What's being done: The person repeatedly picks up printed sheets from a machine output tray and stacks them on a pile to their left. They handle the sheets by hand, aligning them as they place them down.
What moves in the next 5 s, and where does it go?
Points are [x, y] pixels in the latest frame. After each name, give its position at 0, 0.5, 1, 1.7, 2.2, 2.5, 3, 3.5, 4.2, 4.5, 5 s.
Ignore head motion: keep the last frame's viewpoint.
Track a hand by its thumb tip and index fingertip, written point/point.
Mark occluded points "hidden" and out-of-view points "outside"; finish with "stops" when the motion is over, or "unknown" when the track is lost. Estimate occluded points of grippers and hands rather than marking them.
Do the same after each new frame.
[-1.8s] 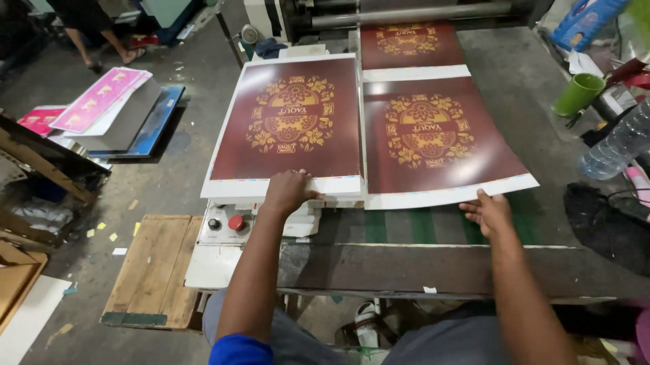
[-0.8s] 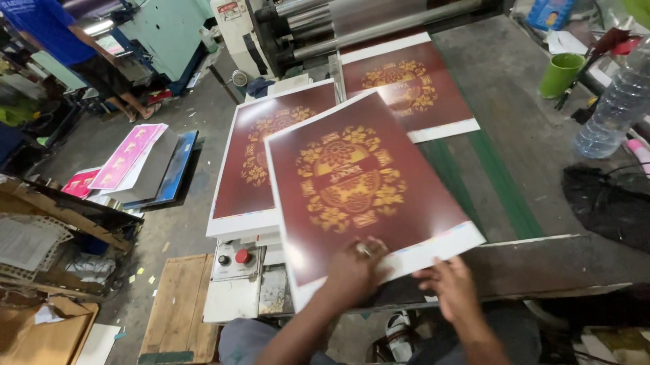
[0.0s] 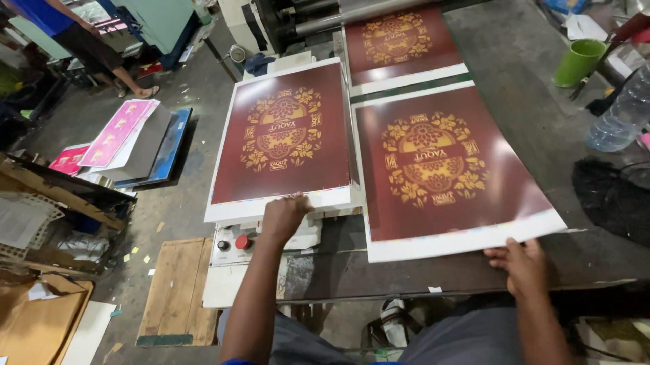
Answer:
maroon and gold printed sheet: [434, 159] [382, 31] [382, 31] [382, 31] [382, 31] [382, 31] [382, 31] hidden hidden hidden hidden
maroon and gold printed sheet: [283, 130] [273, 132] [336, 173] [441, 180] [423, 143] [374, 22] stops
maroon and gold printed sheet: hidden [324, 166] [324, 166] [281, 126] [282, 138] [321, 160] [397, 166] [451, 184] [431, 149] [422, 122] [388, 72]
maroon and gold printed sheet: hidden hidden hidden hidden [270, 105] [270, 105] [270, 105] [277, 108] [285, 121] [295, 137] [336, 166]
left hand: [310, 206]/[302, 206] [287, 195]/[286, 190] [391, 254]/[383, 237] [305, 204]/[301, 198] [293, 198]/[293, 197] [372, 265]/[371, 255] [327, 209]/[320, 192] [299, 191]/[297, 181] [289, 236]/[290, 227] [298, 244]/[301, 234] [400, 281]/[395, 268]
right hand: [511, 238]/[508, 231] [474, 207]/[478, 197] [431, 249]/[428, 242] [550, 271]/[550, 264] [507, 214]/[505, 212] [438, 257]/[435, 243] [503, 260]/[501, 255] [560, 294]/[560, 286] [517, 233]/[514, 229] [495, 193]/[493, 194] [416, 271]/[409, 269]

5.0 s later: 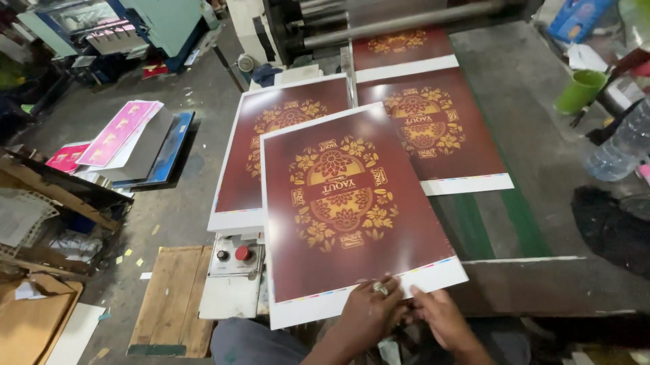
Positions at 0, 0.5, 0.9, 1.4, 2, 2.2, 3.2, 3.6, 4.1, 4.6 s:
maroon and gold printed sheet: [342, 193] [443, 189] [452, 218] [435, 174] [410, 64] stops
maroon and gold printed sheet: [276, 122] [276, 122] [276, 122] [288, 147] [345, 186] [355, 193] [451, 203] [438, 167] [406, 52] [406, 52]
maroon and gold printed sheet: hidden hidden hidden [282, 124] [282, 124] [282, 124] [291, 140] [297, 146] [331, 157] [397, 194]
left hand: [400, 302]/[396, 289] [318, 219]/[294, 194] [313, 221]/[299, 205] [295, 208]/[296, 208] [404, 289]/[399, 280] [368, 262]/[367, 252] [286, 194]/[288, 193] [306, 215]/[303, 211] [360, 243]/[361, 231] [331, 225]/[332, 220]
right hand: [416, 291]/[409, 288] [540, 291]/[540, 281] [558, 318]/[557, 308] [511, 248]/[508, 244] [408, 291]/[404, 282] [444, 275]/[438, 270] [541, 303]/[542, 295] [519, 252]/[518, 247] [426, 272]/[422, 257] [499, 280]/[495, 272]

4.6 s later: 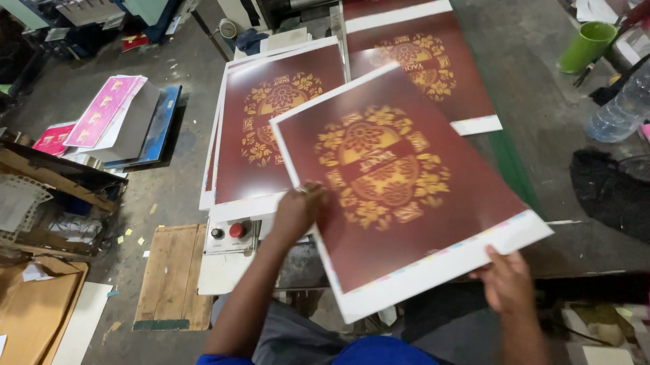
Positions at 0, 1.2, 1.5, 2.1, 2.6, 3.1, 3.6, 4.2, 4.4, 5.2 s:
maroon and gold printed sheet: [382, 167] [402, 53] [402, 53] [402, 53] [402, 53] [402, 53] [402, 53] [402, 53] hidden hidden
maroon and gold printed sheet: [274, 114] [297, 143] [330, 161] [427, 179] [450, 191] [436, 151] [401, 66] stops
maroon and gold printed sheet: hidden [259, 82] [259, 82] [259, 82] [275, 117] [290, 151] [344, 172] [416, 181] [438, 192] [434, 152]
maroon and gold printed sheet: hidden hidden hidden hidden [272, 88] [272, 88] [272, 88] [272, 88] [272, 88] [283, 144]
left hand: [322, 200]/[323, 194] [310, 223]/[311, 211] [379, 258]/[378, 244] [317, 200]/[309, 166] [288, 174]/[291, 173] [319, 211]/[319, 206] [417, 277]/[407, 259] [320, 200]/[310, 174] [309, 199]/[301, 175] [317, 206]/[318, 202]
right hand: [490, 248]/[487, 240] [504, 237]/[516, 227] [431, 259]/[429, 243] [533, 272]/[534, 260] [548, 290]/[550, 282] [512, 235]/[510, 232] [425, 269]/[417, 257] [534, 272]/[531, 263] [558, 285]/[557, 275] [522, 237]/[522, 230]

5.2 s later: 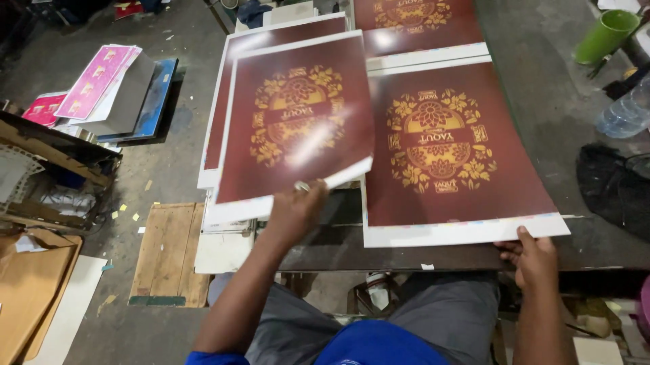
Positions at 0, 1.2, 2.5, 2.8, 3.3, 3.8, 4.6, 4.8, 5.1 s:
maroon and gold printed sheet: [440, 140] [405, 0] [405, 0] [405, 0] [405, 0] hidden hidden hidden hidden
maroon and gold printed sheet: [298, 119] [443, 169] outside stops
maroon and gold printed sheet: [279, 39] [279, 39] [303, 132] [337, 151] [378, 156] [446, 165] [434, 133] [427, 113] outside
left hand: [320, 190]/[321, 186] [326, 188]/[316, 156] [346, 220]/[343, 217] [412, 264]/[402, 260] [369, 202]/[363, 197] [319, 165]/[308, 147] [299, 184]/[285, 160] [296, 185]/[281, 164] [277, 160]/[277, 159]
right hand: [520, 229]/[520, 222] [546, 269]/[546, 259] [509, 235]/[516, 225] [410, 283]/[410, 265] [468, 252]/[463, 247] [548, 263]/[548, 253] [503, 223]/[502, 217] [487, 189]/[487, 183] [478, 189]/[486, 179]

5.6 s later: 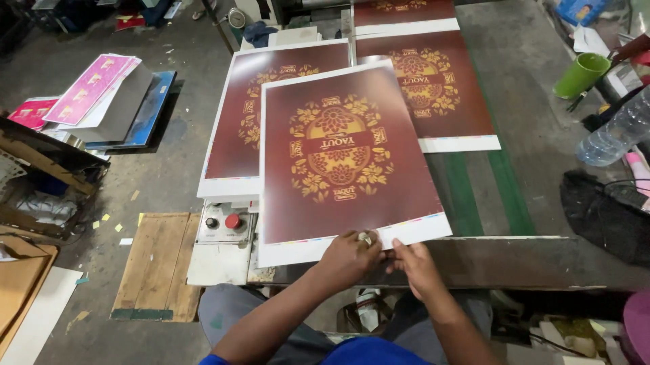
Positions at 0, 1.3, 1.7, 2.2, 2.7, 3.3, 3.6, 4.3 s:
maroon and gold printed sheet: [340, 149] [425, 146] [417, 102] stops
maroon and gold printed sheet: [259, 91] [281, 107] [279, 109] [345, 164] [425, 169] [436, 163] [425, 120] [399, 4]
maroon and gold printed sheet: hidden hidden [265, 107] [265, 107] [265, 107] [282, 105] [277, 103] [344, 152]
left hand: [373, 255]/[375, 239] [287, 183]/[292, 178] [280, 180]/[284, 177] [395, 274]/[389, 261] [315, 189]/[299, 165] [304, 189]/[299, 178] [300, 183]/[292, 182] [394, 262]/[388, 245]
right hand: [398, 242]/[389, 239] [492, 221]/[490, 217] [472, 216]/[476, 208] [409, 257]/[399, 253] [507, 274]/[506, 266] [502, 255]/[500, 249] [478, 192]/[476, 189] [407, 250]/[400, 244]

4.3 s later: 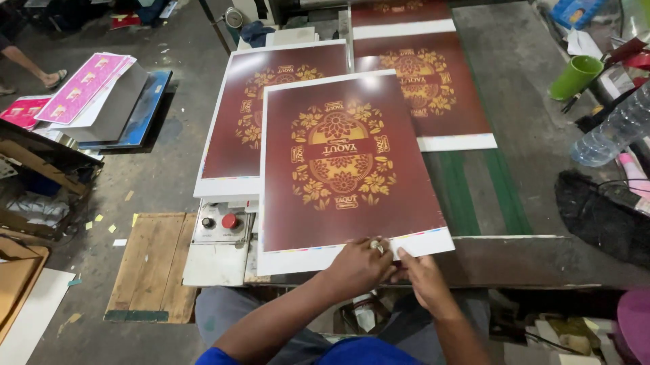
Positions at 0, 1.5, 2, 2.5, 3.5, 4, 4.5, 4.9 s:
maroon and gold printed sheet: [342, 155] [424, 131] [413, 79] outside outside outside outside hidden
maroon and gold printed sheet: [259, 89] [281, 100] [287, 85] [301, 121] [410, 146] [405, 74] [376, 27] [376, 27]
maroon and gold printed sheet: hidden hidden hidden [233, 96] [233, 96] [280, 92] [279, 97] [319, 135]
left hand: [392, 264]/[386, 247] [299, 183]/[292, 187] [300, 184]/[297, 181] [371, 238]/[371, 219] [293, 197]/[290, 184] [287, 180]/[289, 177] [286, 168]/[287, 166] [371, 237]/[371, 220]
right hand: [404, 252]/[397, 246] [488, 213]/[487, 209] [468, 145]/[464, 145] [385, 232]/[378, 227] [495, 247]/[493, 242] [475, 160]/[472, 159] [437, 191]/[437, 184] [380, 226]/[371, 224]

